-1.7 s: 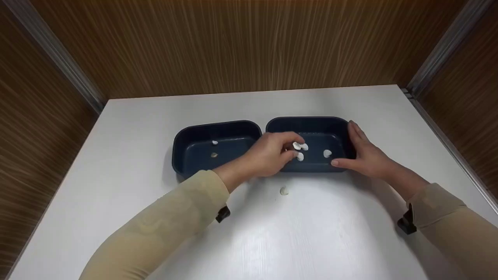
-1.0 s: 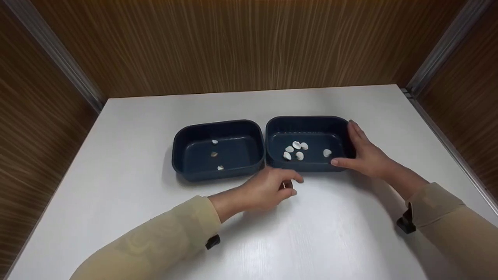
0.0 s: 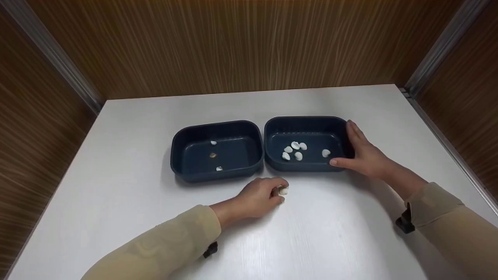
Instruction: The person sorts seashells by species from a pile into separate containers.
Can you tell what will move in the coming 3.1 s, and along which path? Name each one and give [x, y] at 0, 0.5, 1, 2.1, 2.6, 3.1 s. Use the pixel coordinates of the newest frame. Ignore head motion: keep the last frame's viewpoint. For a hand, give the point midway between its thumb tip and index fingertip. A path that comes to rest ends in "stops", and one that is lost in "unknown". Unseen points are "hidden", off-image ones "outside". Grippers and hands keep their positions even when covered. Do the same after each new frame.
white seashell: [283, 191] [283, 191] [283, 191] [281, 194] [291, 185] [288, 153]
left hand: [288, 191] [288, 190] [287, 189] [286, 193] [295, 184] [293, 155]

